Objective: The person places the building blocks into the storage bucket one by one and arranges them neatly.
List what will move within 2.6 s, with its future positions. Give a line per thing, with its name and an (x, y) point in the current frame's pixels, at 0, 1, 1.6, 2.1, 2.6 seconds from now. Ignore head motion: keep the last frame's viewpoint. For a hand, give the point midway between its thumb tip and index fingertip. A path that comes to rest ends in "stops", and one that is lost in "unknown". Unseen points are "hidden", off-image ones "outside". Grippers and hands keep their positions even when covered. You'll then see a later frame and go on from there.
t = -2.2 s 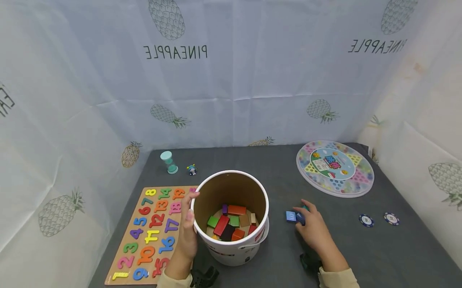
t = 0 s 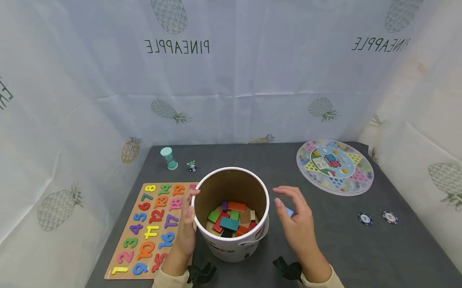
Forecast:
light blue cube block: hidden (300, 227) (306, 216) (262, 195) hidden
right hand: (274, 198) (299, 228) (304, 217) (258, 197) (257, 199)

